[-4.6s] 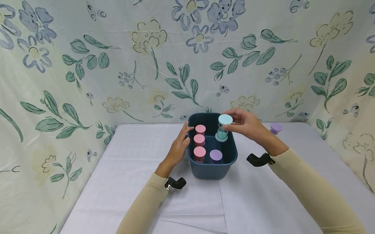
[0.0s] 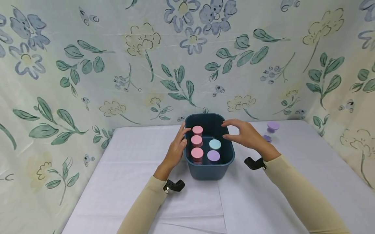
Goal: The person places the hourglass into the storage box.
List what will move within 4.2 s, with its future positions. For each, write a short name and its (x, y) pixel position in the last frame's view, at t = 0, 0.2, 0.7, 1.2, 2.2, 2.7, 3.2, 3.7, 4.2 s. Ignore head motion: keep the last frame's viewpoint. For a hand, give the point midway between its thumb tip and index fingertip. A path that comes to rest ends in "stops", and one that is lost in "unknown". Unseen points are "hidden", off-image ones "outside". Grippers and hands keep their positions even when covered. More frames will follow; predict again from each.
right hand: (226, 131) (231, 127) (250, 116) (272, 111) (278, 121) (277, 124) (276, 125) (277, 125) (274, 122)

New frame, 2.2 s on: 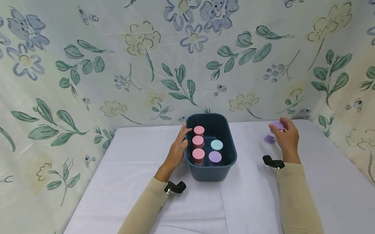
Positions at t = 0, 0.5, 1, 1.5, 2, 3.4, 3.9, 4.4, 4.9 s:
purple hourglass: (274, 133) (273, 132) (272, 132) (273, 132) (269, 130) (245, 116) (230, 114) (215, 118) (209, 121)
right hand: (281, 120) (280, 123) (280, 125) (280, 124) (278, 122) (256, 103) (240, 103) (225, 107) (219, 111)

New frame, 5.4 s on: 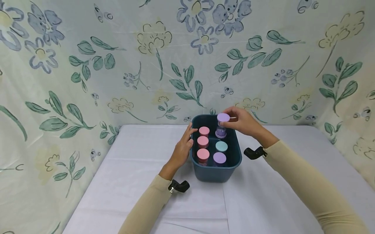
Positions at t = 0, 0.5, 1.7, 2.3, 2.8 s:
purple hourglass: (222, 125) (222, 129) (219, 135) stops
right hand: (224, 120) (224, 124) (221, 132) (222, 135) (222, 136)

